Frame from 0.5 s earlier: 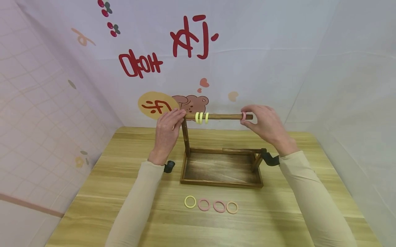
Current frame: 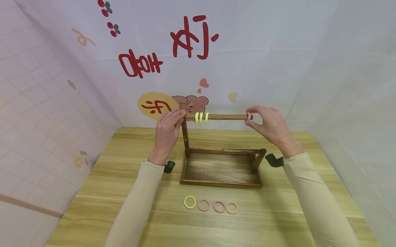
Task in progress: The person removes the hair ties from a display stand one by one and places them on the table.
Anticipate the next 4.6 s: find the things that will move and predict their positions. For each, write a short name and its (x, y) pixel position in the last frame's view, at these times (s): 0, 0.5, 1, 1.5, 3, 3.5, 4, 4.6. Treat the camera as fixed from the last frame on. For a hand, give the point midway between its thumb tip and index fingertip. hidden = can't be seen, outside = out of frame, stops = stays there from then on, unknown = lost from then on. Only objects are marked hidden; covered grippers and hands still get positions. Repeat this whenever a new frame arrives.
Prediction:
pink hair tie: (249, 117) (252, 116) (255, 117) (261, 115) (253, 155) (249, 176) (247, 191) (245, 201)
right hand: (248, 117) (252, 116) (254, 115) (261, 114) (254, 156) (247, 176) (245, 192) (243, 201)

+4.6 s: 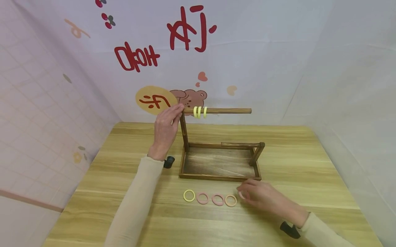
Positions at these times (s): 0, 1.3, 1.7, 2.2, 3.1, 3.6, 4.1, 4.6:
right hand: (241, 196) (239, 202) (237, 184) (234, 162) (219, 136) (215, 124) (210, 117) (207, 115)

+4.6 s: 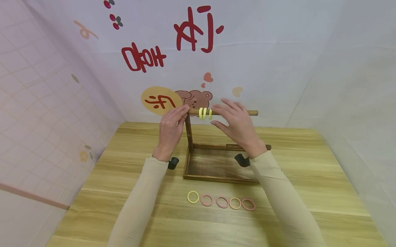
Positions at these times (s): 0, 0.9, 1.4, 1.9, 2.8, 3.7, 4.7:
yellow hair tie: (210, 114) (210, 114) (213, 113) (217, 113) (222, 112) (228, 113) (232, 112)
right hand: (212, 116) (210, 114) (212, 113) (216, 113) (221, 112) (227, 113) (231, 112)

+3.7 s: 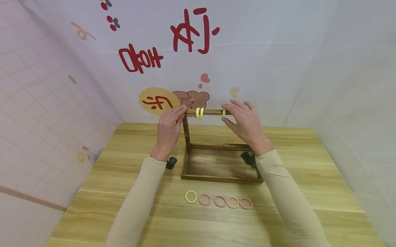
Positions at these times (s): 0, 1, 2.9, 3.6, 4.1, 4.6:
yellow hair tie: (224, 113) (228, 112) (239, 112) (243, 112) (245, 112) (247, 112)
right hand: (223, 113) (228, 112) (239, 112) (242, 111) (244, 111) (246, 112)

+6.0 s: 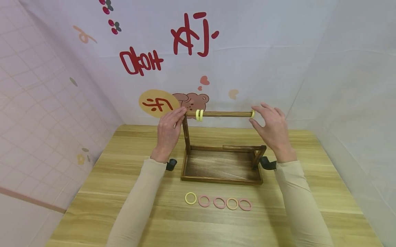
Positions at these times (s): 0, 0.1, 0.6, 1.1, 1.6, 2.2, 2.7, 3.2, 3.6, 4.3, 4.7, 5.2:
yellow hair tie: (253, 114) (254, 114) (256, 117) (260, 123) (259, 135) (258, 148) (256, 158) (257, 173) (257, 182) (259, 191) (260, 197) (259, 200)
right hand: (253, 114) (254, 114) (257, 116) (261, 123) (260, 135) (257, 148) (255, 158) (255, 174) (254, 183) (257, 192) (257, 198) (257, 202)

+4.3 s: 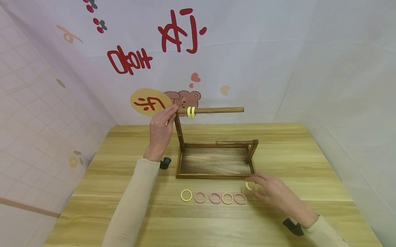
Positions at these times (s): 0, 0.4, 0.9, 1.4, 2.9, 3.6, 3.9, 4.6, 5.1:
yellow hair tie: (251, 185) (252, 191) (252, 195) (253, 196) stops
right hand: (250, 187) (251, 192) (251, 196) (250, 198) (244, 185) (228, 165) (220, 155) (207, 134) (197, 122)

